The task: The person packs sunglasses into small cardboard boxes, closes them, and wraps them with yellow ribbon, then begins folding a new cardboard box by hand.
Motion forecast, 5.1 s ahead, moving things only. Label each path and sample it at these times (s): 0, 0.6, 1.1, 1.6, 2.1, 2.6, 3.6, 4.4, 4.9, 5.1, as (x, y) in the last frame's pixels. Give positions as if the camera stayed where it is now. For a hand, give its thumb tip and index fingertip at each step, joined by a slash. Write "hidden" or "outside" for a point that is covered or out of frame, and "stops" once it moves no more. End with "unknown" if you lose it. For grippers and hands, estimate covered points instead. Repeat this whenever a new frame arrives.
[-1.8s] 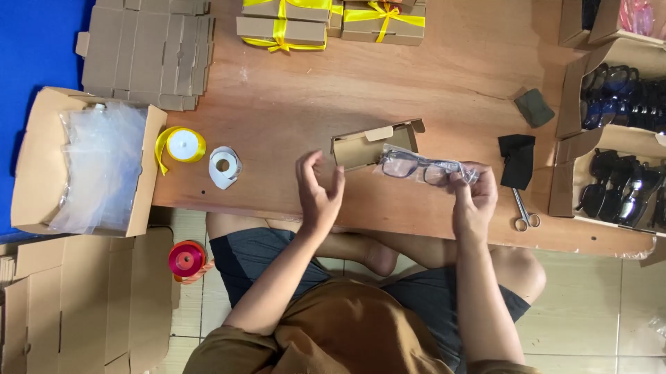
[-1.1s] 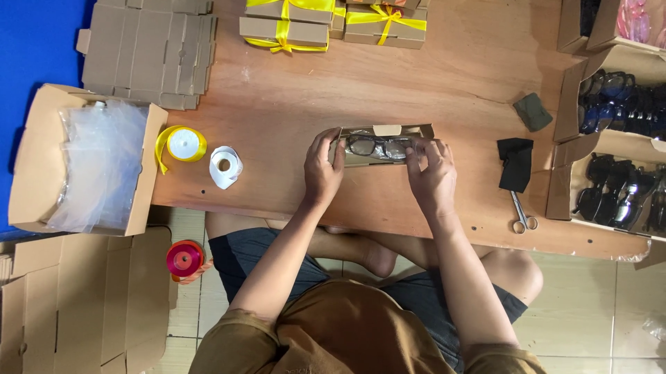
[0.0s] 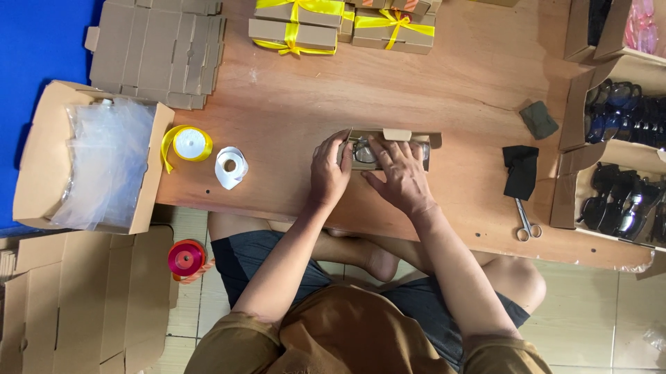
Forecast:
left hand: (352, 145)/(350, 134) (354, 143)/(353, 134) (354, 144)/(353, 134) (354, 149)/(350, 135) (359, 156)/(349, 141) (359, 157)/(351, 144) (374, 153)/(356, 140) (365, 151)/(353, 136) stops
right hand: (365, 176)/(370, 138) (379, 175)/(390, 146) (388, 174)/(406, 149) (429, 167)/(449, 149) (418, 166)/(437, 147) (419, 166)/(437, 151) (422, 164)/(448, 137) (416, 164)/(443, 136) (416, 164)/(437, 140) (417, 164)/(435, 142)

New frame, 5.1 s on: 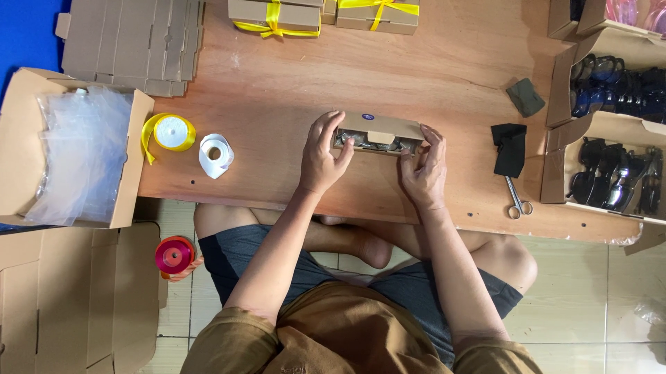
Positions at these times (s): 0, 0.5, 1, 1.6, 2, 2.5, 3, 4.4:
left hand: (351, 140)/(344, 115) (353, 137)/(343, 120) (365, 144)/(345, 117) (367, 145)/(348, 120) (366, 147)/(349, 120) (367, 146)/(349, 121) (365, 147)/(349, 121) (357, 136)/(344, 114)
right hand: (405, 150)/(422, 126) (398, 150)/(417, 134) (388, 150)/(403, 131) (384, 151)/(393, 136) (385, 151)/(389, 138) (383, 152)/(386, 140) (383, 152)/(383, 142) (401, 145)/(419, 127)

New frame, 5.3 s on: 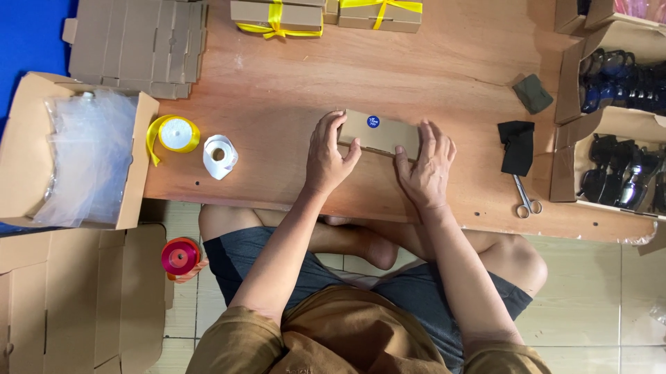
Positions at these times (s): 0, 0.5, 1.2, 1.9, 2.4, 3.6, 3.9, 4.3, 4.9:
yellow ribbon roll: (178, 134) (178, 134) (178, 134) (178, 134) (178, 134) (178, 134) (178, 134) (178, 130) (194, 131)
left hand: (358, 141)/(347, 118) (349, 138)/(345, 116) (345, 135)/(349, 124) (392, 166)/(388, 126) (374, 157)/(357, 115) (314, 152)/(307, 130) (190, 135)/(159, 122) (206, 132)/(157, 125) (221, 139)/(177, 112)
right hand: (395, 147)/(422, 120) (382, 157)/(412, 122) (383, 149)/(394, 128) (392, 146)/(388, 125) (395, 141)/(401, 116) (387, 146)/(402, 117) (387, 149)/(411, 118) (385, 148)/(411, 118) (389, 155)/(421, 126)

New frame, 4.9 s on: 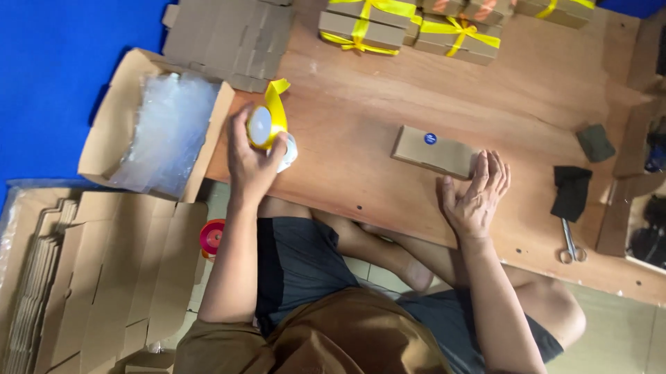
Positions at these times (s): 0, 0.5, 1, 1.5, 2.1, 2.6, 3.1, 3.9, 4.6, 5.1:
yellow ribbon roll: (264, 126) (404, 237) (408, 225) (395, 216) (397, 208) (390, 202) (379, 199) (354, 190) (308, 192) (291, 173)
yellow ribbon strip: hidden hidden hidden (438, 214) (440, 208) (437, 204) (440, 207) (451, 207) (438, 216) (423, 207)
left hand: (287, 136)/(254, 106) (407, 241)/(421, 225) (400, 221)/(418, 217) (393, 214)/(410, 208) (371, 193)/(403, 205) (392, 202)/(398, 195) (388, 204)/(385, 189) (366, 200)/(362, 175) (317, 200)/(312, 183) (295, 184)/(291, 167)
right hand: (442, 176)/(481, 153) (428, 213)/(405, 221) (428, 246)/(430, 211) (454, 216)/(451, 221) (447, 210)/(444, 216) (466, 212)/(459, 218) (486, 216)/(483, 218) (528, 224)/(526, 228) (553, 238)/(554, 244) (556, 240)/(553, 241)

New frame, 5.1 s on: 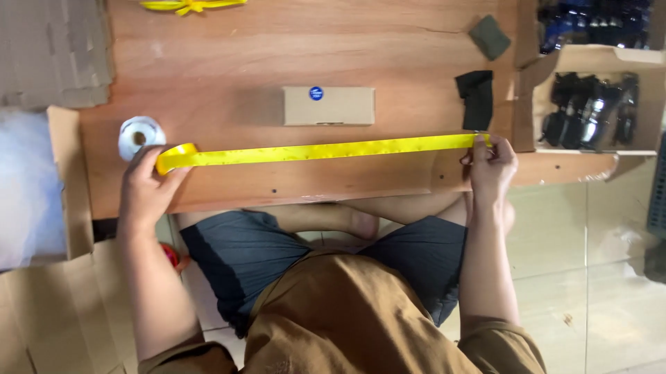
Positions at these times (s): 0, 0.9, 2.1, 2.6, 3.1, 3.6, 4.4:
yellow ribbon roll: (177, 159) (154, 163) (137, 167) (140, 162) (131, 160) stops
yellow ribbon strip: (338, 150) (362, 143) (357, 140) (339, 142) (338, 140) (330, 146) (327, 143)
small metal scissors: (482, 151) (482, 151) (482, 151) (482, 151) (479, 151) (478, 169) (201, 231)
left hand: (188, 169)/(173, 152) (166, 172)/(153, 148) (144, 179)/(134, 152) (145, 174)/(140, 146) (141, 169)/(128, 149) (143, 172)/(125, 148) (131, 155)/(134, 145)
right hand: (480, 139)/(478, 142) (528, 132)/(526, 137) (527, 128)/(527, 138) (493, 157)/(510, 152) (498, 148)/(508, 157) (500, 174)/(508, 175) (282, 226)/(265, 205)

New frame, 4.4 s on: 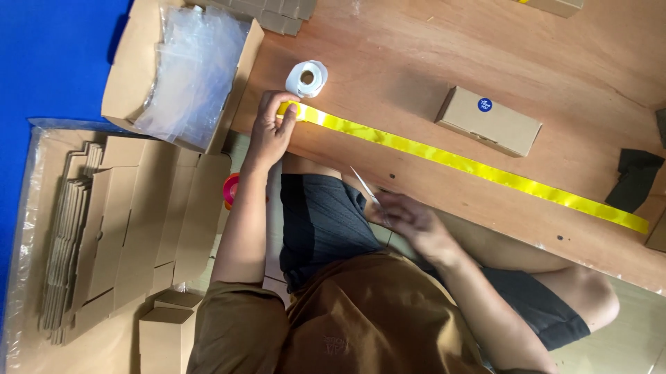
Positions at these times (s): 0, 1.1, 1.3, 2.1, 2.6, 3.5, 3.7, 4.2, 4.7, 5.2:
yellow ribbon strip: (471, 166) (481, 162) (482, 163) (486, 160) (486, 160) (489, 168) (481, 169) stops
small metal scissors: (370, 193) (304, 141) (299, 139) (297, 135) (300, 131) (309, 125) (367, 145) (654, 197) (661, 185) outside
left hand: (295, 108)/(299, 101) (294, 103)/(298, 96) (294, 104)/(299, 95) (296, 103)/(298, 94) (298, 105)/(300, 95) (298, 110)/(302, 100) (288, 112)/(292, 105) (295, 115)/(293, 107) (296, 127)/(292, 111) (359, 144)/(358, 125)
right hand: (387, 222)/(379, 197) (298, 166)/(308, 149) (290, 162)/(303, 145) (290, 160)/(298, 146) (292, 155)/(301, 141) (311, 157)/(311, 134) (362, 182)/(364, 155) (628, 217)/(656, 217) (650, 211)/outside (518, 169)/(571, 119)

